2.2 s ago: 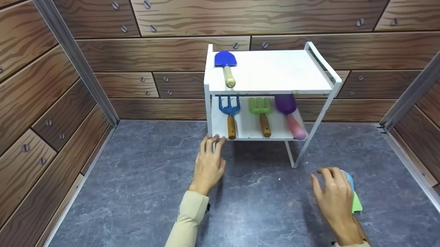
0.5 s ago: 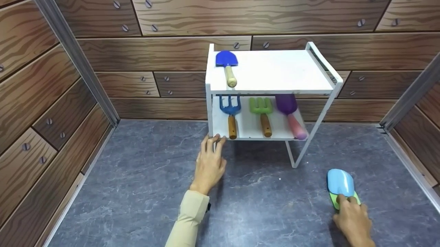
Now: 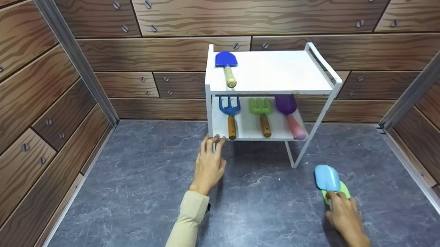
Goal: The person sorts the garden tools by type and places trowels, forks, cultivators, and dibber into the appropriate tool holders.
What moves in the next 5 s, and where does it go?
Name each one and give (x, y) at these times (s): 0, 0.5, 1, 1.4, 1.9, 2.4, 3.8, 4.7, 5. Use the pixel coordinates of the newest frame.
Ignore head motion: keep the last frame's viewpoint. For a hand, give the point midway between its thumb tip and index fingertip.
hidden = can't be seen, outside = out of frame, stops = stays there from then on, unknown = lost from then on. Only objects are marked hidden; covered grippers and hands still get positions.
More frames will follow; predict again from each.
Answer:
light blue plastic shovel: (330, 189) (315, 178) (313, 178) (318, 176) (322, 169) (323, 165) (323, 153) (314, 141) (312, 139)
green trowel with wooden handle: (339, 200) (326, 192) (325, 189) (315, 186) stops
right hand: (332, 205) (318, 193) (323, 193) (327, 191) (332, 188) (331, 183) (330, 172) (322, 161) (319, 157)

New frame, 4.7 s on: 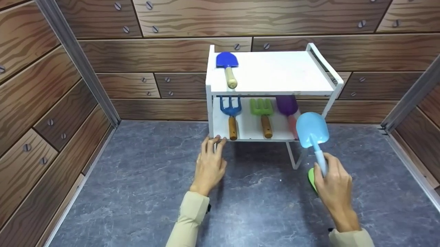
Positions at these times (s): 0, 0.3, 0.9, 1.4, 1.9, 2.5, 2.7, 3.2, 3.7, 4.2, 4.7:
light blue plastic shovel: (315, 142) (313, 140) (307, 132) (304, 128) (300, 126) (300, 121) (299, 119) (295, 109) (290, 98) (292, 92) (284, 84)
right hand: (323, 162) (320, 158) (315, 151) (312, 147) (309, 144) (312, 139) (315, 141) (317, 137) (315, 123) (326, 111) (313, 109)

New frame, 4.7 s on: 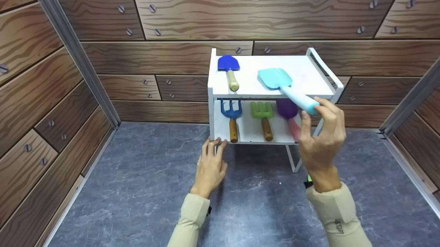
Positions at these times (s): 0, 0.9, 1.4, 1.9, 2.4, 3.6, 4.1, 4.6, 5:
light blue plastic shovel: (285, 88) (272, 74) (269, 70) stops
right hand: (314, 112) (289, 103) (282, 101) (279, 99) (283, 104) (303, 135) (307, 145) (312, 154) (314, 161)

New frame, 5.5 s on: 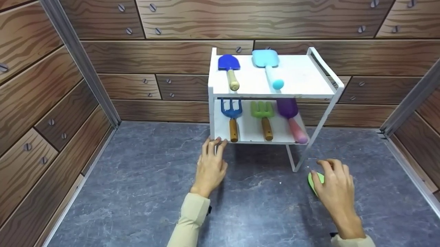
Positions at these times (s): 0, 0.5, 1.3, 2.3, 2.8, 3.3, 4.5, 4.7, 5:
green trowel with wooden handle: (317, 187) (317, 187) (317, 187) (329, 198) (329, 198) (329, 198) (332, 174) (332, 173) (332, 169)
right hand: (318, 169) (322, 176) (326, 187) (332, 200) (336, 206) (337, 205) (338, 184) (338, 181) (338, 178)

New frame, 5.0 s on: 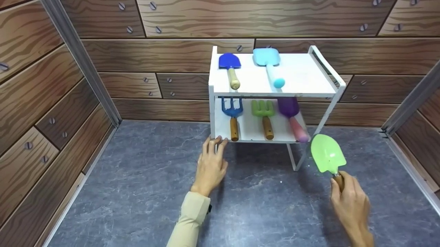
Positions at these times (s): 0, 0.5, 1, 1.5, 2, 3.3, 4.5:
green trowel with wooden handle: (333, 169) (334, 164) (336, 155) (335, 149) (333, 142) (329, 130) (332, 99)
right hand: (339, 178) (340, 172) (341, 164) (340, 157) (337, 151) (339, 144) (363, 116)

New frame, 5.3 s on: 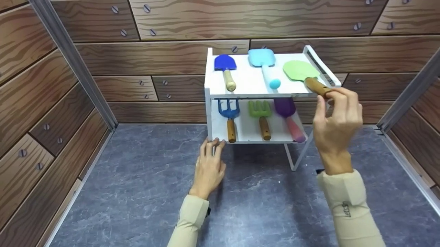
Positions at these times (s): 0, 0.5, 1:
right hand: (327, 99) (323, 90) unknown

